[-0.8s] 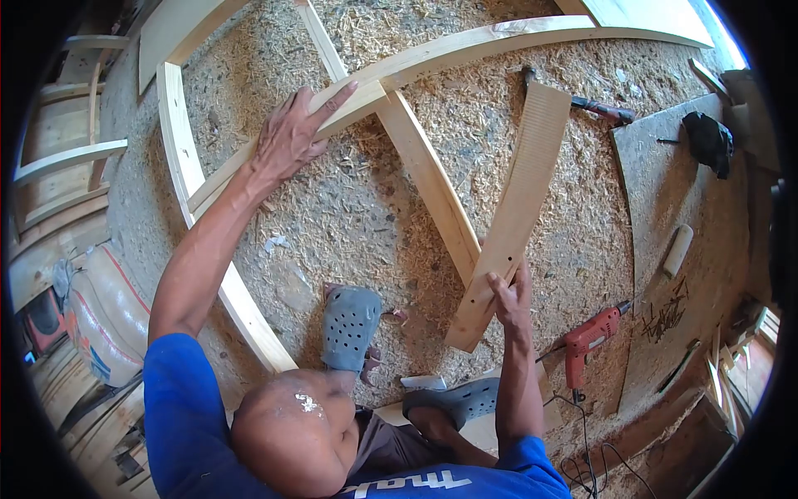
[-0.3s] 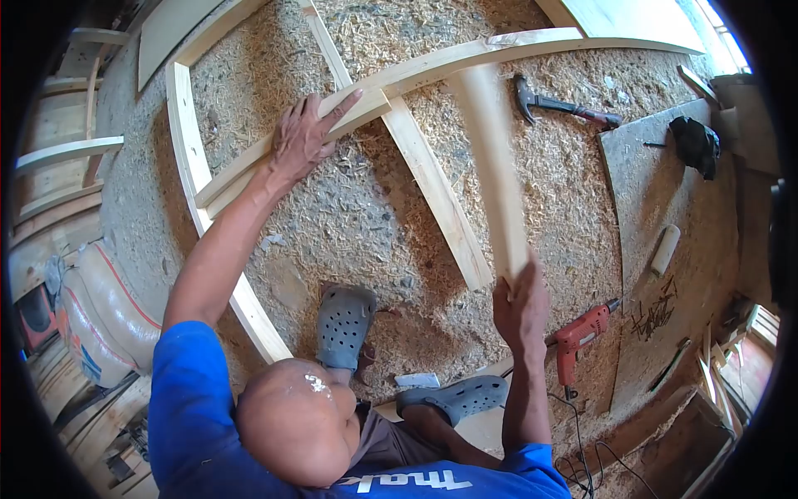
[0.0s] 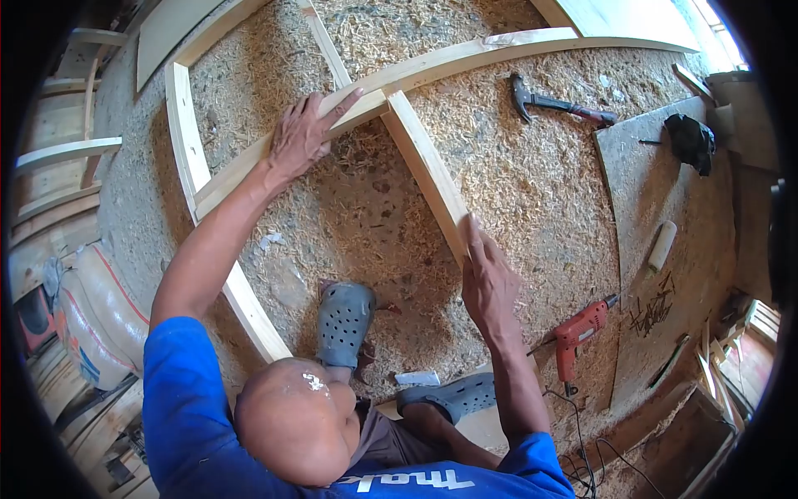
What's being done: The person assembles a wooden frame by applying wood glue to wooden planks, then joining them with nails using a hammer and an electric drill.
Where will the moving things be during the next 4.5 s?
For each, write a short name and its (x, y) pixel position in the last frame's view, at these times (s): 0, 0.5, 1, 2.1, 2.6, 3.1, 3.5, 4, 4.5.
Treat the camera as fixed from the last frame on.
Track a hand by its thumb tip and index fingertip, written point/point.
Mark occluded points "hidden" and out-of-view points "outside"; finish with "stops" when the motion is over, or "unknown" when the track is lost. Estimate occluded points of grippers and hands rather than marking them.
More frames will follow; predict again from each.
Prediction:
short wooden plank: (439, 187) (430, 174) (425, 171) (439, 216) stops
left hand: (323, 137)/(362, 95) (320, 129)/(362, 94) (321, 108)/(376, 91) (320, 132)/(372, 80) (321, 117)/(369, 85) (318, 140)/(353, 86) (320, 138)/(345, 91) (323, 128)/(374, 83) (341, 109)/(375, 81)
right hand: (472, 255)/(474, 216) (462, 248)/(462, 205) (456, 246)/(452, 203) (636, 353)/(649, 320) (617, 407)/(621, 392) (640, 329)/(639, 328) (644, 307)/(646, 303) (672, 266)/(678, 262) (583, 72)/(563, 66)

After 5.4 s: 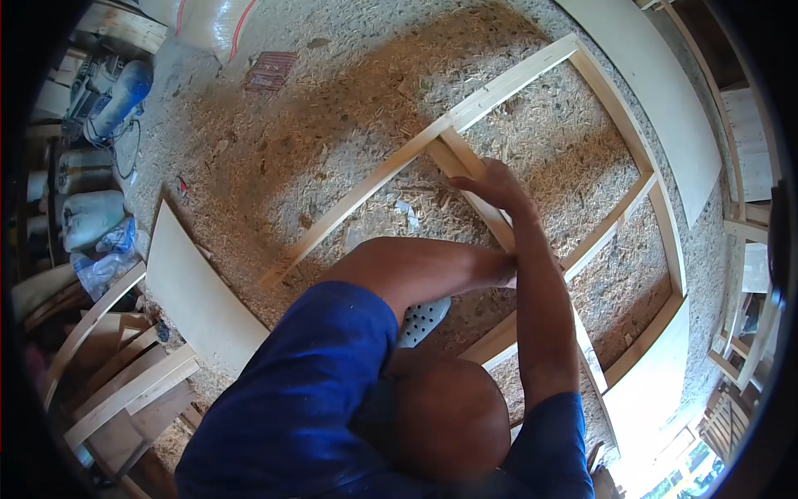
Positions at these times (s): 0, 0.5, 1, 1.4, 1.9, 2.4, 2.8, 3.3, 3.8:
dark metal nail: hidden hidden hidden hidden hidden (615, 312) (588, 294) (576, 289) (571, 290)
left hand: (535, 282)/(557, 302) (523, 273)/(546, 295) (543, 269)/(564, 305) (537, 265)/(562, 307) (538, 268)/(565, 310) (536, 275)/(561, 301) (545, 278)/(565, 303) stops
right hand: (451, 186)/(472, 179) (457, 184)/(474, 179) (557, 338)/(565, 333) (517, 336)/(547, 326) (529, 336)/(544, 327) (604, 329)/(605, 318) (604, 286)/(590, 291) (587, 271)/(576, 285) (585, 284)/(580, 278)

